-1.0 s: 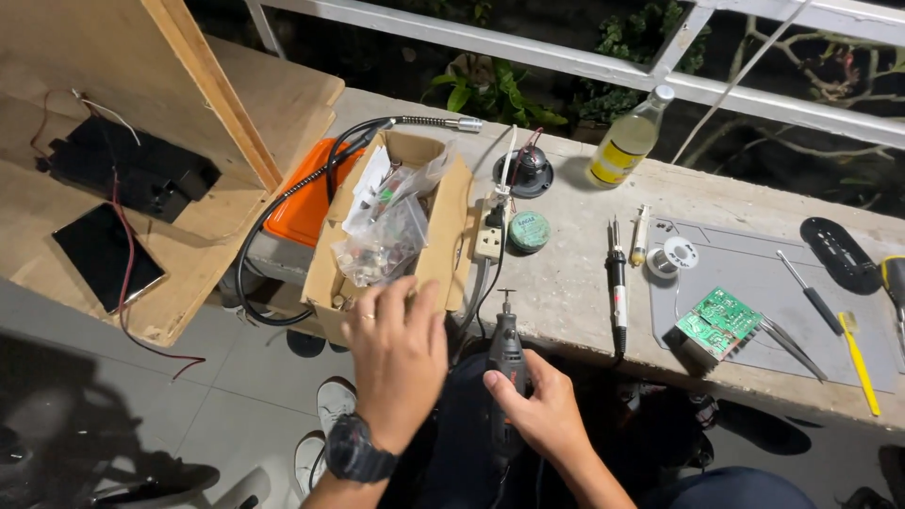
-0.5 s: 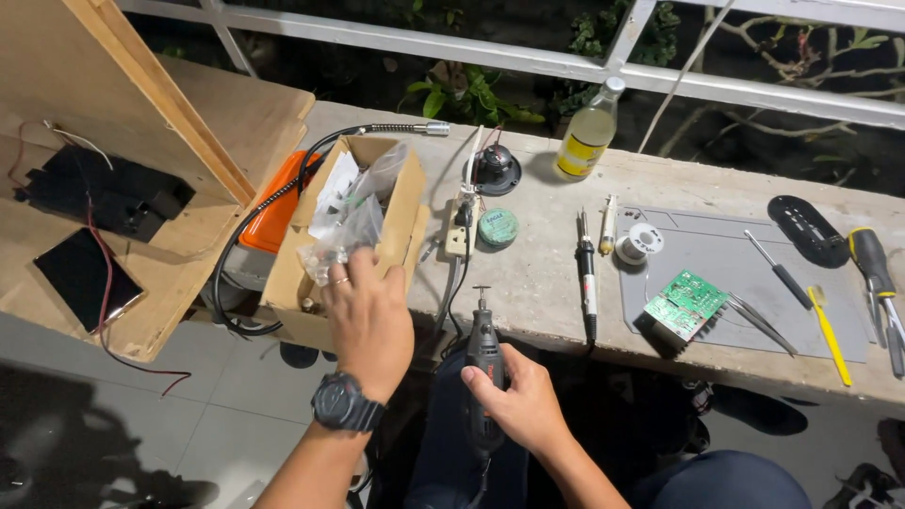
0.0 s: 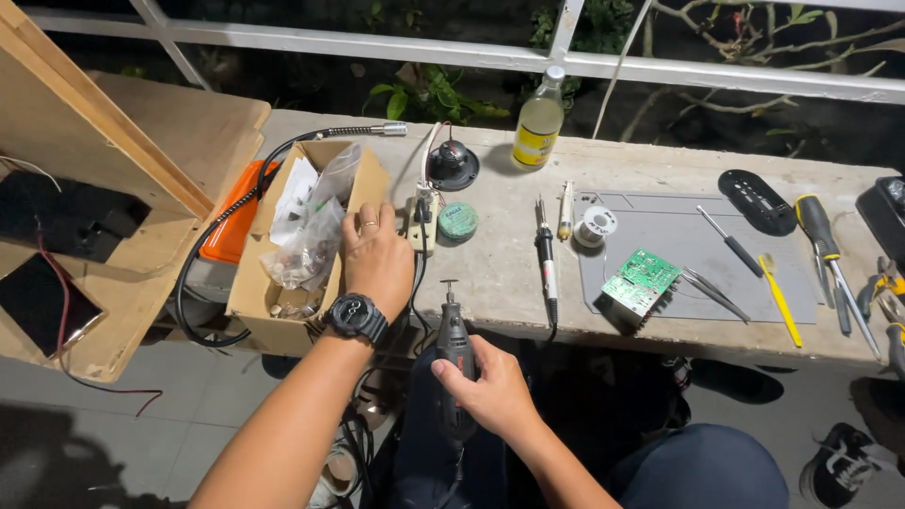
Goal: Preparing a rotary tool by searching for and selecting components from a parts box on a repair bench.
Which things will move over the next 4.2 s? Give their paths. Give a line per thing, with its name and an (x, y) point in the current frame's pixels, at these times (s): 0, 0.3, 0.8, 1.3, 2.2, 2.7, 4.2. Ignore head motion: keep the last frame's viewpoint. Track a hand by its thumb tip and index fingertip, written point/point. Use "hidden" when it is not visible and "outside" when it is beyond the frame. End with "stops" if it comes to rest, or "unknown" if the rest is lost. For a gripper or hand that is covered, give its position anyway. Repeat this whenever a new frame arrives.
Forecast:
dark gray rotary tool: (452, 368) (456, 368) (495, 385) (526, 397) (518, 441) (481, 437) (491, 448)
small silver wrench: hidden hidden (472, 297) (498, 293) (498, 293) (498, 293) (534, 375)
orange-tipped grinding bit: hidden hidden hidden hidden (603, 419) hidden (464, 274)
left hand: (389, 257)/(396, 255) (380, 239)/(384, 223) (461, 313)/(462, 316) (509, 315)/(504, 317) (546, 398)/(555, 406) (479, 380)/(514, 398) (508, 404)/(522, 405)
right hand: (437, 363)/(467, 376) (441, 362)/(470, 376) (479, 380)/(493, 391) (510, 396)/(526, 403) (590, 436)/(591, 393) (551, 370)/(545, 347) (539, 352)/(535, 345)

